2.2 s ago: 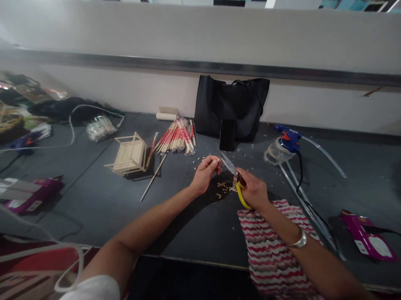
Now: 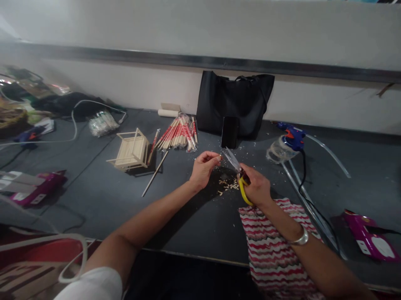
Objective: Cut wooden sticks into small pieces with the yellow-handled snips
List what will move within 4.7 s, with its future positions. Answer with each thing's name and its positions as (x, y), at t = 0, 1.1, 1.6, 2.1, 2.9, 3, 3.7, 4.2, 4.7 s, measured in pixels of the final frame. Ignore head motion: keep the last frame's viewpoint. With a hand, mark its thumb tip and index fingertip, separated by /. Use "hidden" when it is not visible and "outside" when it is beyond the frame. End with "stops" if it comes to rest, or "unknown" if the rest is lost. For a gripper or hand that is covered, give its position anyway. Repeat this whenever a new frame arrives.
yellow-handled snips: (240, 175) (238, 176) (237, 176) (238, 176) (240, 175) (238, 175) (238, 176) (241, 175) (248, 170)
left hand: (223, 158)/(217, 158) (228, 164)/(224, 162) (227, 166)/(222, 162) (228, 165)/(221, 164) (227, 163)/(222, 161) (228, 164)/(221, 162) (227, 165)/(220, 163) (226, 161)/(222, 159) (231, 182)/(232, 184)

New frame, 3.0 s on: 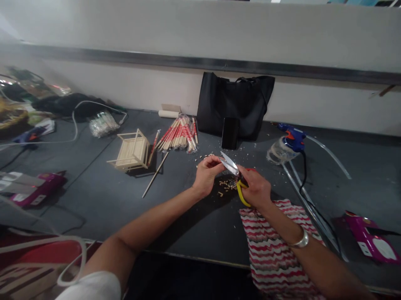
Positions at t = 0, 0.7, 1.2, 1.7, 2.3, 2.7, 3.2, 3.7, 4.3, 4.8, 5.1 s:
yellow-handled snips: (239, 177) (238, 177) (241, 176) (248, 171) (246, 173) (244, 174) (244, 173) (244, 174) (239, 178) stops
left hand: (228, 165)/(221, 164) (228, 166)/(221, 164) (227, 162)/(222, 160) (232, 184)/(233, 185) (232, 186)/(231, 187) (231, 188)/(231, 185) (232, 189)/(234, 187) (229, 164)/(226, 161) (227, 163)/(225, 163) (228, 162)/(225, 162) (230, 164)/(225, 165)
right hand: (241, 179)/(234, 166) (241, 180)/(234, 168) (239, 176)/(236, 167) (244, 171)/(243, 164) (242, 173)/(241, 165) (241, 174)/(240, 165) (241, 175)/(239, 165) (241, 174)/(239, 165) (240, 179)/(234, 167) stops

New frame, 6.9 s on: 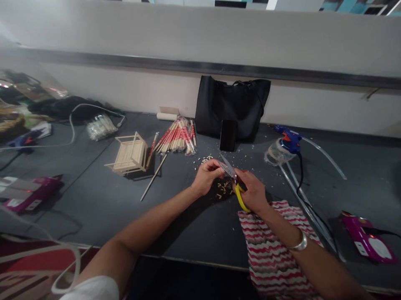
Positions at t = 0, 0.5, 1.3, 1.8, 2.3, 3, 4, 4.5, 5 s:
yellow-handled snips: (236, 181) (236, 181) (238, 180) (240, 178) stops
left hand: (228, 170)/(222, 169) (228, 170)/(222, 169) (225, 167)/(222, 167) (222, 161)/(223, 163) (205, 153)/(204, 154) (203, 154)/(203, 153) (218, 162)/(219, 164) (219, 164)/(220, 167) (221, 157)/(219, 157)
right hand: (234, 182)/(230, 170) (236, 183)/(230, 171) (237, 182)/(232, 170) (238, 178)/(234, 168) stops

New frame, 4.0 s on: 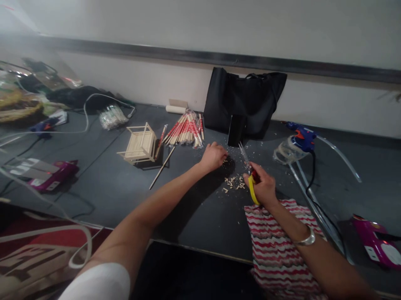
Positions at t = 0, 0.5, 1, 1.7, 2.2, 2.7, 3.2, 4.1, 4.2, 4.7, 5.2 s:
small wooden stick piece: hidden hidden (231, 151) (235, 149) (237, 153) (235, 154) (235, 154) (236, 158) stops
left hand: (225, 156)/(226, 159) (226, 158)/(227, 162) (230, 151)/(228, 151) (235, 151)/(231, 148) (239, 155)/(232, 151) (238, 156)/(231, 152) (240, 157)/(236, 154) (243, 160)/(236, 161) stops

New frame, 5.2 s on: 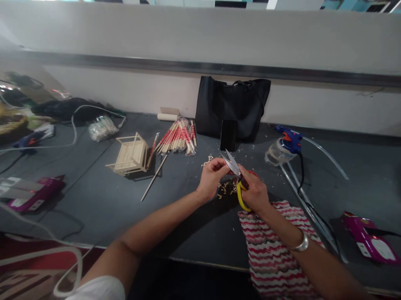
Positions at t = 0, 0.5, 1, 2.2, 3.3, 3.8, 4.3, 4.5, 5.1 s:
left hand: (235, 166)/(228, 166) (232, 161)/(230, 162) (232, 162)/(230, 163) (233, 165)/(228, 168) (233, 165)/(229, 168) (231, 164)/(228, 169) (229, 160)/(226, 162) stops

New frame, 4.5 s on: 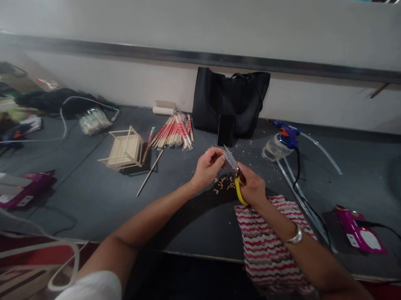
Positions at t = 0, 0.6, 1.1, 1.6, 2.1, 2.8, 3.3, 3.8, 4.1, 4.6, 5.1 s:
yellow-handled snips: (237, 172) (238, 174) (237, 174) (237, 174) (248, 166) (245, 168) (243, 168) (241, 168) (237, 173) stops
small wooden stick piece: hidden hidden hidden hidden hidden hidden hidden (225, 170) (224, 156) stops
left hand: (227, 156)/(224, 158) (226, 156)/(225, 158) (223, 156)/(224, 160) (223, 155)/(219, 161) (210, 150)/(212, 152) (219, 172)/(222, 175) (216, 177)/(220, 182) (223, 174)/(223, 176) (229, 157)/(223, 157) stops
right hand: (238, 175)/(233, 163) (239, 176)/(234, 163) (238, 176)/(233, 164) (240, 177)/(233, 165) (241, 167)/(241, 161) (240, 169)/(239, 161) (238, 170)/(237, 161) (237, 170)/(237, 162) (235, 174)/(232, 163) (236, 176)/(233, 163) (239, 174)/(234, 165)

